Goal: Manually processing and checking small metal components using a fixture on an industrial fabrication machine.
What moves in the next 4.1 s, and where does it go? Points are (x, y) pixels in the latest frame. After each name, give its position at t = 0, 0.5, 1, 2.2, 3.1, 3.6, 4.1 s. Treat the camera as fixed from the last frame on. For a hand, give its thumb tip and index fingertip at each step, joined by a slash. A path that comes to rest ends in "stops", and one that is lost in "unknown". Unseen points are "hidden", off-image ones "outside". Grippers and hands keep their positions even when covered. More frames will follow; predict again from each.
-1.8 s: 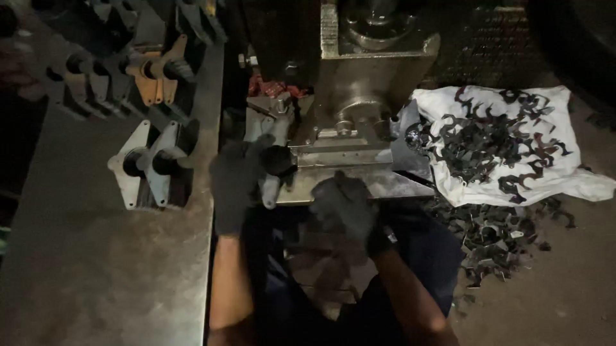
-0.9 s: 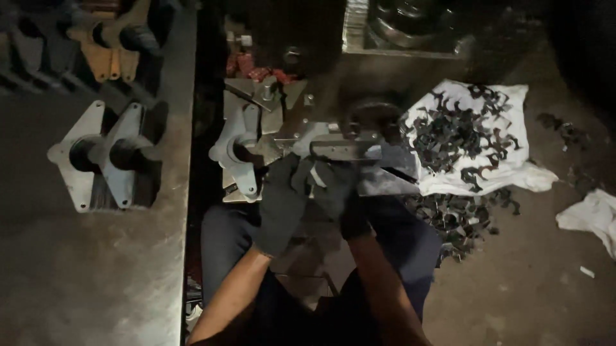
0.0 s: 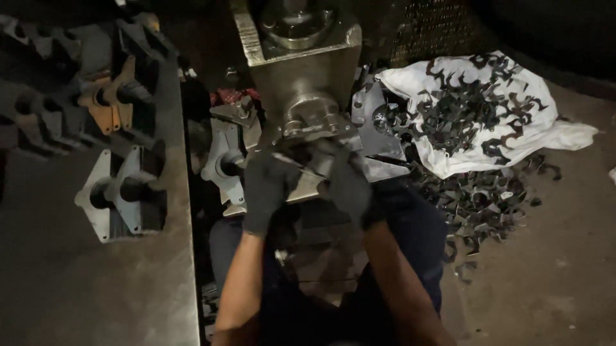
gray notched metal plate: (303, 163) (345, 149) (347, 144) hidden hidden hidden hidden
gray notched metal plate: (217, 165) (217, 165) (228, 164) (281, 162) (304, 163) (306, 179) (345, 143)
left hand: (294, 174)/(294, 172) (297, 196)/(307, 180) (230, 186)/(237, 177) (278, 190)/(275, 164) (296, 175)/(294, 147) (290, 185)/(287, 182) (301, 202)/(310, 185)
right hand: (326, 172)/(329, 153) (327, 179)/(316, 167) (322, 167)/(335, 143) (301, 187)/(293, 172) (320, 162)/(312, 166) (311, 192)/(330, 156) (319, 182)/(310, 170)

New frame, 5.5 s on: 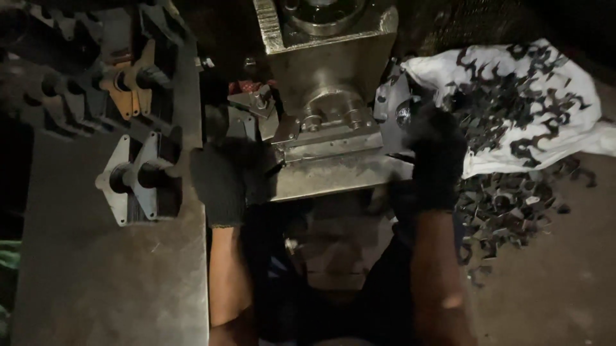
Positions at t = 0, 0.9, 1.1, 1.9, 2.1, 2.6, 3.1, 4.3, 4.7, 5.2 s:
gray notched metal plate: (238, 135) (234, 159) (237, 150) (286, 150) (306, 153) (301, 142) (303, 143) (375, 132) (367, 136) hidden
gray notched metal plate: hidden hidden hidden (240, 152) (240, 152) (240, 152) (240, 152) (240, 152) (240, 161) (288, 173)
left hand: (223, 150)/(217, 150) (231, 163)/(237, 151) (242, 163)/(236, 165) (276, 150)/(276, 164) (294, 161)/(288, 148) (303, 170)/(289, 152) (301, 164)/(291, 149) (239, 156)/(220, 146) (248, 172)/(250, 168) (269, 180)/(272, 158)
right hand: (416, 132)/(413, 119) (284, 190)/(281, 190) (272, 200)/(269, 196) (311, 181)/(290, 174) (327, 183)/(319, 183) (312, 161)/(309, 162) (332, 166)/(318, 175) (352, 172)/(340, 173) (349, 165)/(337, 160) (359, 138)/(362, 128)

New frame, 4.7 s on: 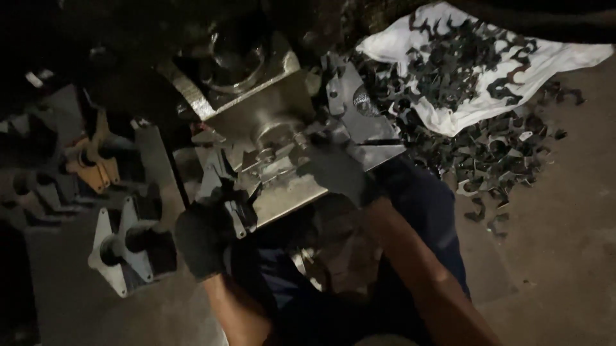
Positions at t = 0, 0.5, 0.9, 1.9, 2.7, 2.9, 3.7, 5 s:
gray notched metal plate: (216, 194) (265, 191) (282, 164) (272, 166) (291, 153) (323, 131) (320, 137) hidden
gray notched metal plate: hidden (196, 192) (196, 192) (196, 192) (196, 192) (196, 192) (205, 188) (262, 166)
left hand: (219, 206)/(219, 202) (240, 209)/(236, 186) (269, 183)/(263, 160) (244, 201)/(237, 193) (265, 182)/(268, 176) (277, 190)/(274, 178) (215, 207)/(214, 195) (230, 181)/(248, 193)
right hand: (314, 169)/(300, 168) (316, 140)/(317, 129) (304, 179)/(299, 165) (258, 188)/(250, 159) (302, 183)/(295, 182) (299, 171)/(289, 163) (287, 169)/(292, 137) (282, 179)/(285, 181)

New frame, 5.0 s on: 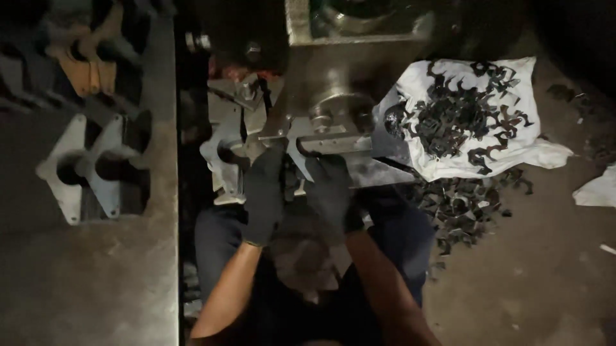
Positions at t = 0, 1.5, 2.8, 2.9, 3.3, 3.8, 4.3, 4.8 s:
gray notched metal plate: (295, 144) (308, 173) hidden hidden hidden hidden hidden hidden
gray notched metal plate: (214, 151) (214, 151) (236, 133) (231, 126) (226, 132) (283, 161) (298, 146) (294, 141)
left hand: (275, 146)/(286, 166) (279, 167)/(285, 168) (231, 149)/(238, 140) (226, 146)/(224, 142) (217, 145)/(206, 152) (279, 148)/(274, 155) (285, 164)/(289, 138) (276, 156)/(277, 138)
right hand: (309, 165)/(308, 167) (333, 181)/(331, 160) (349, 148)/(363, 120) (355, 148)/(356, 124) (380, 169)/(386, 160) (305, 177)/(298, 177) (317, 173)/(315, 174) (307, 162)/(306, 167)

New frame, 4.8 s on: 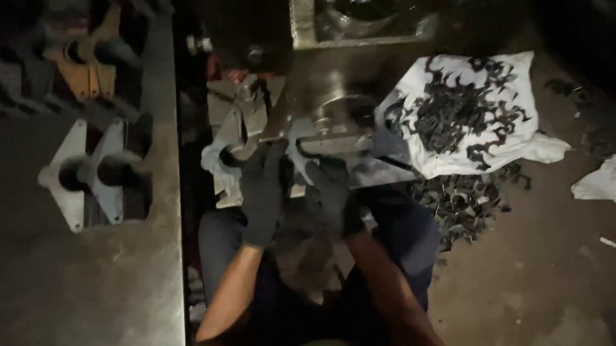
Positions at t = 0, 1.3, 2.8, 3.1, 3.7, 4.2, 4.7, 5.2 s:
gray notched metal plate: (297, 146) (369, 142) hidden hidden hidden hidden hidden hidden
gray notched metal plate: (216, 154) (216, 154) (273, 163) (296, 157) (298, 148) (295, 150) (316, 147) (336, 152)
left hand: (280, 163)/(281, 145) (323, 187)/(327, 168) (257, 171)/(268, 152) (291, 162)/(292, 156) (291, 184)/(291, 149) (282, 169)/(281, 153) (314, 158)/(317, 135) (299, 171)/(304, 158)
right hand: (311, 167)/(310, 173) (333, 179)/(326, 168) (351, 140)/(358, 122) (369, 151)/(373, 144) (315, 171)/(315, 178) (311, 168)/(312, 173) (357, 156)/(339, 143) (335, 187)/(328, 188)

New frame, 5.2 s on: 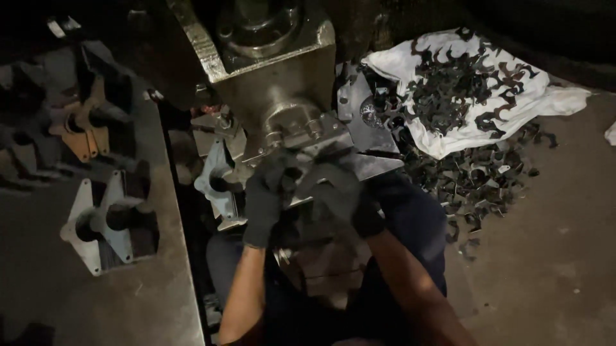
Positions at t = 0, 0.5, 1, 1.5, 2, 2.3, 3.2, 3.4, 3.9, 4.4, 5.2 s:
gray notched metal plate: (313, 156) (339, 142) (335, 138) hidden hidden hidden hidden hidden hidden hidden hidden
gray notched metal plate: (209, 181) (209, 181) (217, 166) (196, 164) (203, 161) (268, 174) (267, 154) (292, 154) (301, 151) (332, 132) hidden
left hand: (282, 181)/(284, 168) (233, 179)/(218, 170) (213, 184)/(201, 195) (183, 181)/(172, 179) (193, 176)/(177, 171) (258, 175)/(261, 170) (264, 175)/(254, 160) (288, 168)/(279, 148) (281, 182)/(282, 167) (288, 187)/(290, 174) (318, 175)/(316, 156)
right hand: (315, 188)/(309, 191) (320, 180)/(305, 172) (303, 168)/(324, 135) (368, 132)/(361, 126) (278, 190)/(276, 202) (281, 210)/(272, 185) (306, 167)/(295, 170) (313, 168)/(303, 158) (306, 187)/(294, 178) (305, 178)/(294, 168) (329, 152)/(317, 135)

